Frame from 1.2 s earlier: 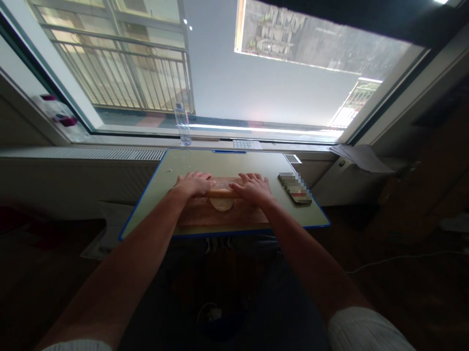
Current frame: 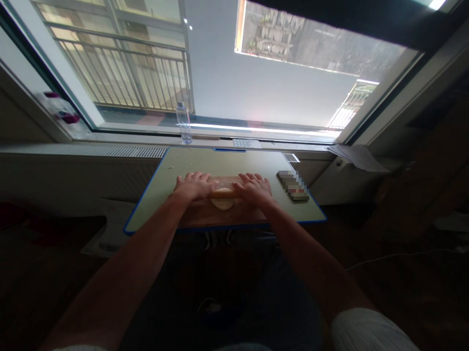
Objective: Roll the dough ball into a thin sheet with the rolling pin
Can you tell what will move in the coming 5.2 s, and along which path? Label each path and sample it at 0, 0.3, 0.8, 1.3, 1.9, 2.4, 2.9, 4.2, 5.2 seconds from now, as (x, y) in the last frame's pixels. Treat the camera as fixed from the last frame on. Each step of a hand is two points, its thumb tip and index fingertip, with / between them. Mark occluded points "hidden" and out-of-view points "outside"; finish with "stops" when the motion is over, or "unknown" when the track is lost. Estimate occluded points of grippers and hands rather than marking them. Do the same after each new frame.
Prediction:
left hand: (218, 180)/(209, 176) (215, 176)/(209, 176) (215, 173)/(208, 172) (214, 172)/(207, 171) (214, 172)/(209, 172) (213, 176)/(209, 176) (213, 183)/(209, 180) (211, 181)/(209, 176) (211, 172)/(210, 169)
right hand: (234, 183)/(239, 174) (232, 177)/(238, 171) (232, 174)/(239, 171) (233, 172)/(239, 169) (235, 176)/(239, 174) (238, 181)/(240, 178) (239, 188)/(242, 183) (236, 184)/(238, 183) (235, 175)/(238, 171)

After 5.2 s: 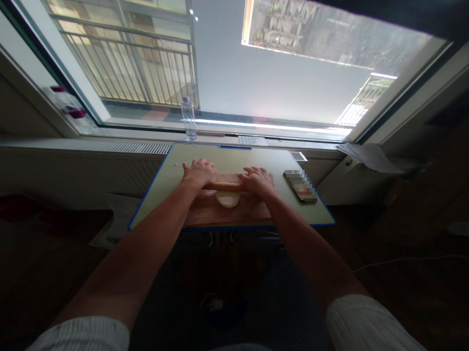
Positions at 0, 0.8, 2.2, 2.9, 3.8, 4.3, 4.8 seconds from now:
wooden rolling pin: (228, 187) (228, 190) (230, 202) (228, 190) (227, 185) (228, 187) (228, 190)
left hand: (215, 170)/(214, 167) (217, 173)/(216, 171) (215, 190)/(214, 185) (218, 175)/(215, 173) (216, 168)/(214, 167) (216, 169)/(215, 169) (217, 173)/(215, 174)
right hand: (240, 174)/(243, 169) (241, 179)/(244, 174) (243, 196)/(250, 187) (241, 179)/(244, 176) (240, 172)/(246, 167) (240, 174)/(245, 170) (243, 180)/(245, 176)

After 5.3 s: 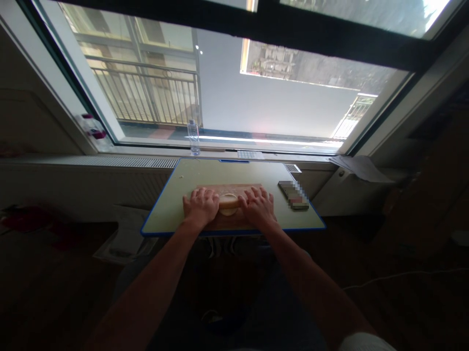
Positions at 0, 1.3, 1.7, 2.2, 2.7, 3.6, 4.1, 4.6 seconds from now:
wooden rolling pin: (229, 205) (227, 197) (226, 195) (227, 196) (227, 197) (229, 203) (230, 209) (229, 209)
left hand: (216, 195)/(215, 195) (215, 184)/(212, 180) (213, 181)/(211, 178) (214, 180)/(212, 178) (215, 183)/(213, 181) (216, 192)/(215, 192) (216, 201)/(214, 194) (216, 202)/(213, 195)
right hand: (240, 196)/(244, 191) (236, 189)/(235, 184) (233, 182)/(238, 178) (234, 182)/(239, 178) (235, 185)/(239, 182) (239, 195)/(245, 191) (241, 207)/(250, 195) (241, 206)/(248, 196)

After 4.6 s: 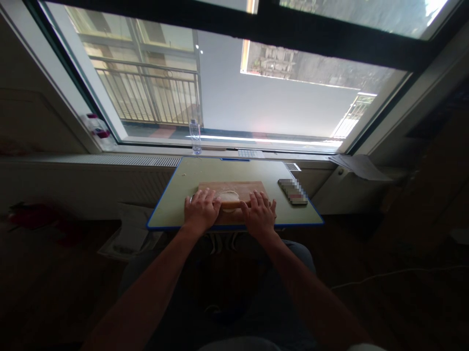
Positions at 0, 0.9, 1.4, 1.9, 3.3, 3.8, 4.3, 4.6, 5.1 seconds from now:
wooden rolling pin: (231, 205) (229, 195) (228, 193) (229, 194) (232, 205) stops
left hand: (218, 198)/(215, 192) (219, 185)/(215, 179) (219, 181)/(215, 177) (219, 183)/(217, 178) (219, 201)/(220, 192) (222, 196)/(220, 190) (220, 197)/(220, 195) stops
right hand: (242, 202)/(249, 193) (241, 185)/(242, 187) (239, 183)/(238, 181) (241, 185)/(241, 186) (242, 187)/(239, 191) (242, 195)/(241, 196) (238, 193)/(238, 194) (235, 193)/(236, 193) (232, 190)/(233, 193)

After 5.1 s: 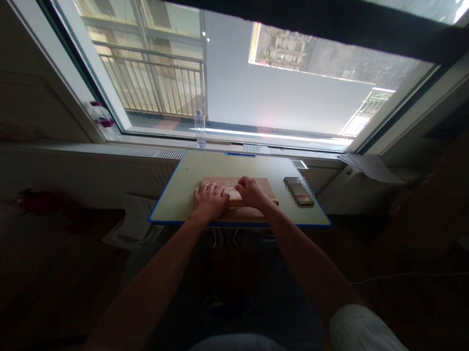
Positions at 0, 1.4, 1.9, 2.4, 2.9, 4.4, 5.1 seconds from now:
left hand: (225, 193)/(223, 191) (225, 193)/(224, 190) (225, 193)/(224, 191) (225, 192)/(224, 190) (225, 190)/(224, 189) (230, 179)/(228, 179) (230, 181)/(227, 180)
right hand: (237, 186)/(238, 189) (237, 188)/(236, 193) (235, 190)/(237, 193) (244, 189)/(244, 193) (243, 192)/(248, 192) (243, 183)/(249, 179) (242, 184)/(248, 181)

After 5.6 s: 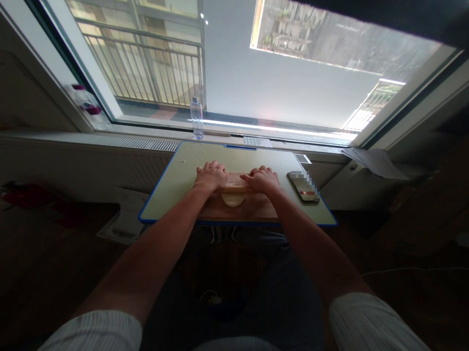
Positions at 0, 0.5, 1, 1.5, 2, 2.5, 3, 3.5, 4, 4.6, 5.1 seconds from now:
left hand: (227, 171)/(225, 173) (226, 163)/(223, 168) (224, 161)/(223, 164) (225, 165)/(223, 167) (227, 172)/(222, 169) (225, 177)/(222, 173) (225, 179)/(224, 175) (224, 174)/(223, 174) (221, 167)/(220, 170) (219, 161)/(218, 164) (220, 164)/(219, 165)
right hand: (241, 174)/(251, 174) (246, 169)/(252, 173) (246, 167)/(253, 170) (246, 169)/(253, 171) (249, 174)/(255, 170) (251, 183)/(255, 175) (250, 185)/(252, 176) (242, 180)/(249, 176) (242, 172)/(252, 173) (247, 166)/(251, 171) (244, 170)/(252, 173)

